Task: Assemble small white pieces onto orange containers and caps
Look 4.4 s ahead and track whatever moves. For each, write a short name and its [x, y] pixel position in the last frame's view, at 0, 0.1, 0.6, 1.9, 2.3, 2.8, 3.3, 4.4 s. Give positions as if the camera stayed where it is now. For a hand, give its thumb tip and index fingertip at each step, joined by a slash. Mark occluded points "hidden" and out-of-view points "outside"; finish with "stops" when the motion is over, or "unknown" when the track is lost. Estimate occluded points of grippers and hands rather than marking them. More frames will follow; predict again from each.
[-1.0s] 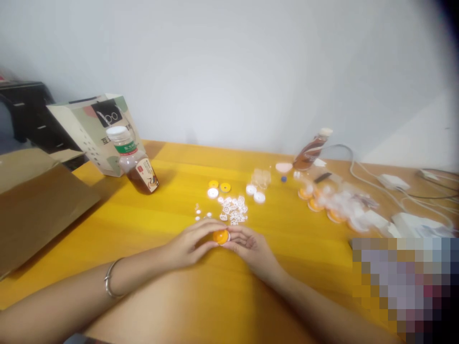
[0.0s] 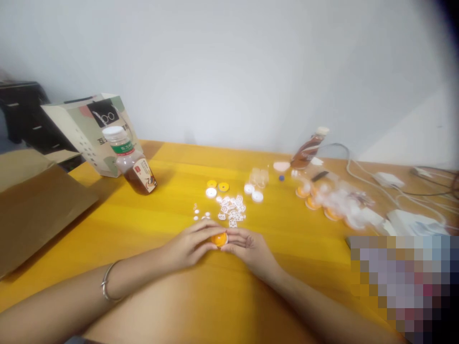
orange round cap: [219, 239] [219, 240] [219, 240] [220, 240] [220, 251] [223, 258] stops
left hand: [215, 246]/[228, 230] [215, 246]/[228, 230] [215, 248]/[225, 230] [216, 251]/[224, 226] [216, 262]/[226, 239] [218, 269]/[230, 247] [216, 240]/[224, 225] [218, 221]/[221, 220]
right hand: [222, 248]/[220, 234] [221, 248]/[220, 235] [221, 249]/[219, 235] [225, 247]/[227, 233] [241, 229]/[239, 230] [233, 235]/[231, 230] [239, 231]/[234, 234] [238, 225]/[237, 226]

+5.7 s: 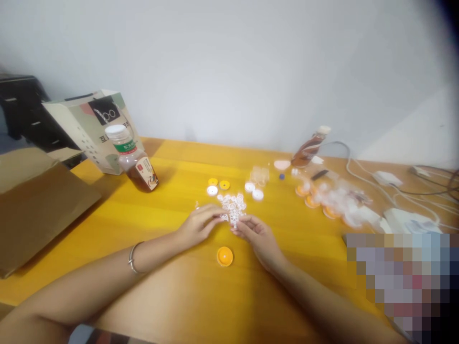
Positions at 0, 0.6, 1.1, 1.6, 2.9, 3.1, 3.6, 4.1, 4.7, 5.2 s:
small white patterned piece: [224, 217] [228, 222] [229, 224] [229, 224] [227, 225] [227, 225] [227, 227] [229, 223] [239, 220] [236, 219]
left hand: [221, 220]/[229, 213] [225, 223]/[232, 217] [226, 225]/[234, 219] [228, 227]/[234, 220] [229, 225]/[230, 221] [229, 226]/[231, 222] [229, 228]/[228, 227] [229, 223]/[231, 222] [221, 222]/[230, 210] [222, 220]/[223, 219]
right hand: [238, 221]/[239, 222] [234, 225]/[232, 226] [233, 227]/[233, 227] [232, 229]/[233, 229] [234, 226]/[229, 229] [231, 229]/[231, 230] [230, 231]/[231, 233] [236, 228]/[235, 227] [240, 223]/[241, 214] [239, 221]/[240, 215]

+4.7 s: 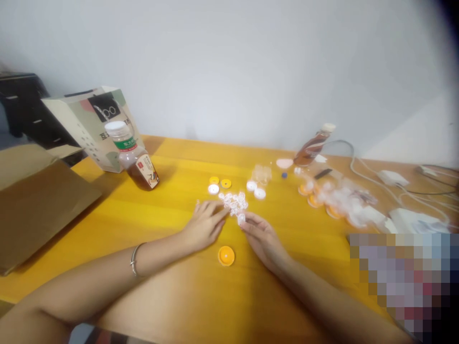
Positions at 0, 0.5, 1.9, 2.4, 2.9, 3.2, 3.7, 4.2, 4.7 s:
small white patterned piece: [241, 219] [239, 219] [236, 221] [235, 220] [234, 220] [232, 224] stops
small white patterned piece: [241, 219] [238, 218] [236, 219] [234, 219] [233, 218] [230, 222] stops
small white patterned piece: hidden hidden [221, 215] [221, 218] [225, 218] [228, 222] stops
left hand: [223, 221]/[231, 209] [223, 219]/[225, 218] [220, 216]/[230, 212] [223, 218]/[228, 212] [226, 219]/[228, 213] [229, 222]/[232, 217] stops
right hand: [242, 223]/[243, 213] [241, 221]/[242, 214] [239, 223]/[239, 214] [237, 224]/[237, 215] [236, 223]/[236, 216] [233, 226]/[233, 221] stops

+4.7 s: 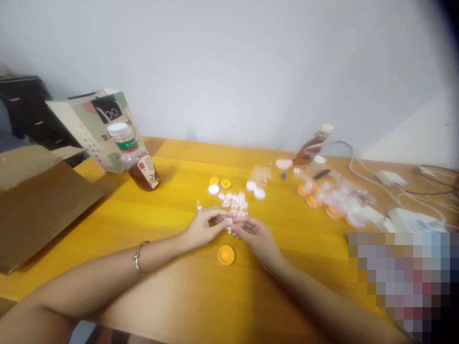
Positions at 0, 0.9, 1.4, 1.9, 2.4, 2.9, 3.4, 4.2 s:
orange round cap: [227, 254] [230, 239] [230, 238] [231, 238] [231, 241] [230, 236] [232, 234] [235, 231]
small white patterned piece: [230, 225] [230, 233] [230, 232] [231, 234] [231, 234] [232, 234] [235, 232] [233, 226]
small white patterned piece: [229, 223] [229, 232] [229, 231] [230, 232] [230, 232] [231, 233] [234, 231] [233, 225]
small white patterned piece: [228, 224] [228, 232] [228, 231] [228, 232] [229, 233] [230, 234] [233, 232] [232, 226]
left hand: [231, 223]/[233, 216] [228, 234]/[233, 232] [228, 234]/[233, 232] [228, 237]/[235, 236] [231, 240]/[236, 242] [251, 192]/[256, 181] unknown
right hand: [232, 226]/[232, 222] [225, 243]/[230, 235] [226, 243]/[231, 237] [225, 244]/[232, 238] [225, 245]/[231, 235] [227, 244]/[229, 233] [226, 241]/[229, 229] [228, 239]/[227, 227]

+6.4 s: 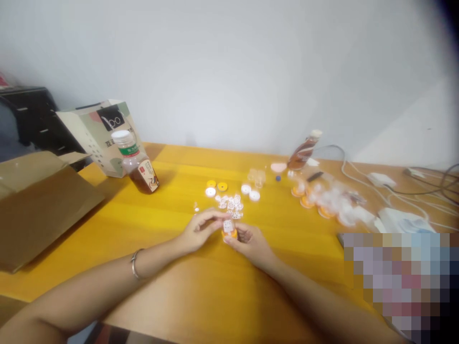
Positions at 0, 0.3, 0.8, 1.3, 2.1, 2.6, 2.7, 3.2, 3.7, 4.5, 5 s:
white round base: hidden hidden hidden hidden hidden hidden hidden [229, 247] [230, 237] [235, 242] [238, 236]
left hand: [223, 223]/[229, 217] [224, 229]/[232, 219] [224, 230]/[226, 217] [221, 226]/[224, 212] [221, 227]/[224, 210] [224, 229]/[224, 213] [223, 227]/[225, 213] [228, 235]/[231, 230] [225, 227]/[229, 219] [229, 237]/[235, 226] [232, 238]/[234, 225]
right hand: [223, 238]/[221, 233] [223, 240]/[222, 238] [223, 240]/[223, 240] [223, 240]/[224, 240] [223, 240]/[225, 241] [223, 240]/[224, 239] [224, 239]/[225, 240] [224, 245]/[227, 247] [226, 236]/[224, 241] [239, 225]/[227, 245] [238, 218]/[235, 247]

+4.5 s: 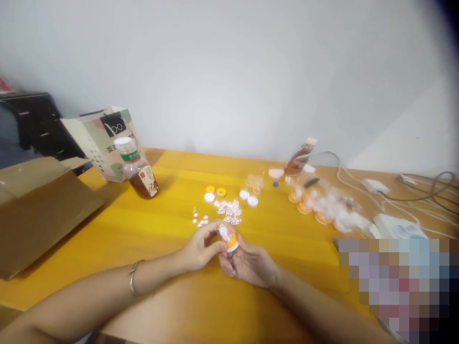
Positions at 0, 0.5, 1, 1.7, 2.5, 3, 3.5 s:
orange round cap: [231, 242] [232, 237] [229, 233] [230, 231] [230, 229] [233, 233] [233, 233]
white round base: [233, 247] [236, 241] [233, 237] [233, 235] stops
small white patterned piece: [227, 234] [226, 233] [224, 229] [223, 225] [224, 227] [225, 229] [226, 230]
small white patterned piece: [227, 233] [225, 232] [223, 228] [223, 224] [223, 226] [224, 228] [226, 229]
small white patterned piece: [225, 234] [224, 233] [222, 229] [221, 225] [222, 227] [223, 229] [224, 230]
clear plastic dome: [226, 232] [224, 231] [223, 227] [222, 224] [222, 226] [223, 228] [225, 229]
left hand: [228, 243]/[234, 232] [230, 243]/[232, 230] [229, 237]/[229, 231] [228, 233]/[229, 225] [228, 233]/[229, 227] [230, 234]/[230, 227] [230, 236]/[233, 216]
right hand: [238, 231]/[225, 251] [237, 224]/[233, 253] [234, 237]/[222, 243] [239, 224]/[221, 233] [237, 231]/[233, 234] [233, 241]/[234, 232] [226, 238]/[229, 224]

